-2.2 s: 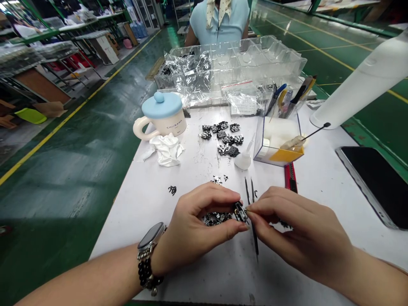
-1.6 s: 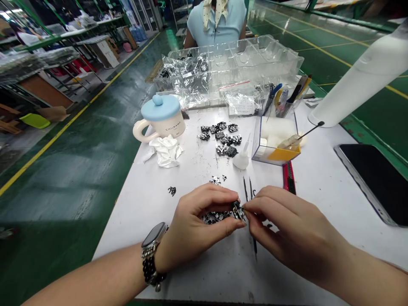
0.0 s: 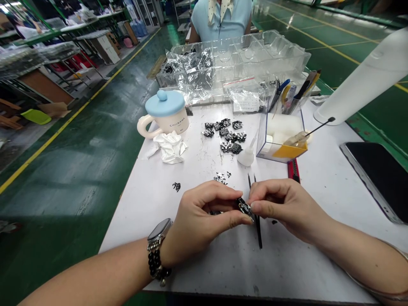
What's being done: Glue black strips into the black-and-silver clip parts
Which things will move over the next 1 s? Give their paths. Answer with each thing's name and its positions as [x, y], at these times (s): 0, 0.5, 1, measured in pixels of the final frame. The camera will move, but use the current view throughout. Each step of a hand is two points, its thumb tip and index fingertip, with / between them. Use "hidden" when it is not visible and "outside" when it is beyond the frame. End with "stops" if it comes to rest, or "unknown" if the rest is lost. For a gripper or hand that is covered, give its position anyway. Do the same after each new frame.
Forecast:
black-and-silver clip part: [245, 208] [241, 205] [239, 200]
left hand: [249, 226]/[246, 199] [248, 220]/[244, 195] [245, 216]/[237, 188]
right hand: [247, 216]/[254, 211] [249, 208]/[253, 216] [257, 211]/[247, 211]

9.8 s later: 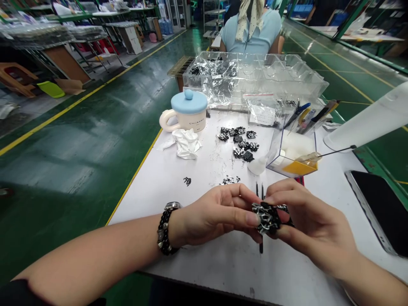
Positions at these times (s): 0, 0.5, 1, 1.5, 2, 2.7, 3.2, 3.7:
black-and-silver clip part: [267, 218] [183, 122] [187, 126] [221, 157] [257, 203] [261, 212] [264, 220] [263, 221]
small curved black strip: [187, 181] [187, 181] [188, 182] [241, 181] [267, 200] hidden hidden hidden
left hand: [264, 222]/[261, 209] [179, 121]/[185, 121] [183, 124]/[188, 124] [219, 158]/[224, 151] [256, 205]/[260, 193] [256, 220]/[261, 201] [255, 234]/[262, 210] [253, 238]/[264, 211]
right hand: [273, 225]/[268, 205] [197, 183]/[190, 183] [185, 185]/[192, 184] [247, 185]/[244, 187] [282, 209]/[271, 204] [284, 224]/[267, 216] [289, 240]/[267, 230] [281, 225]/[274, 223]

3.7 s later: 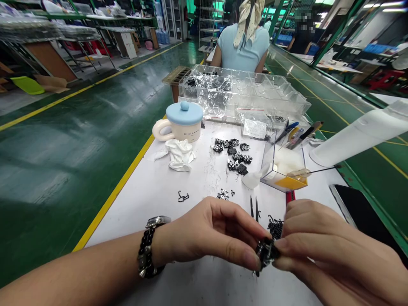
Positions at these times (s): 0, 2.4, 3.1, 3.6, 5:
black-and-silver clip part: [266, 252] [267, 250] [266, 257] [269, 257] [246, 209]
left hand: [257, 274]/[266, 239] [260, 277]/[266, 239] [261, 280]/[261, 251] [266, 259]/[277, 237] [246, 212]/[248, 199]

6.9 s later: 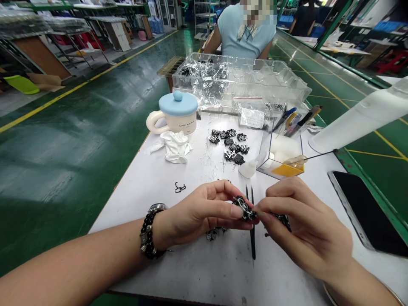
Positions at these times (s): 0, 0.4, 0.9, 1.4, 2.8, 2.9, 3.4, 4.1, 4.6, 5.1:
black-and-silver clip part: [245, 209] [243, 209] [250, 211] [248, 220] [251, 220] [251, 220] [253, 222] [252, 223] [254, 233] [253, 231]
left hand: [245, 214]/[242, 199] [244, 213]/[242, 199] [246, 216]/[246, 197] [235, 222]/[261, 217] [237, 223]/[253, 228] [237, 224]/[253, 228] [238, 226]/[255, 230] [243, 228]/[255, 229] [253, 244]/[267, 228] [252, 242]/[266, 224]
right hand: [264, 214]/[259, 212] [266, 217]/[255, 212] [257, 215]/[247, 203] [251, 220]/[244, 212] [257, 226]/[252, 210] [257, 226]/[252, 210] [265, 214]/[260, 204] [262, 205]/[254, 199] [252, 213]/[246, 214] [258, 215]/[256, 218]

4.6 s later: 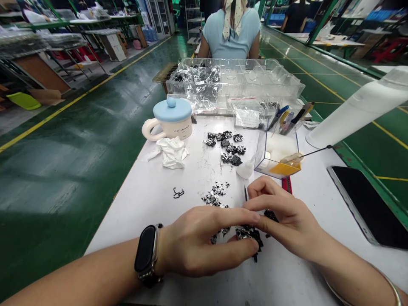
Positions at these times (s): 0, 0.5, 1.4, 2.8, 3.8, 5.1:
black-and-silver clip part: [250, 237] [249, 235] [245, 233] [248, 235] [246, 224] [236, 216]
left hand: [250, 249]/[261, 232] [249, 246]/[260, 228] [247, 243]/[257, 227] [248, 246]/[254, 245] [234, 224]/[252, 223] [241, 222]/[234, 210]
right hand: [248, 216]/[242, 218] [254, 218]/[251, 221] [252, 219]/[245, 223] [250, 224]/[246, 219] [248, 230]/[245, 220] [239, 209]/[247, 222]

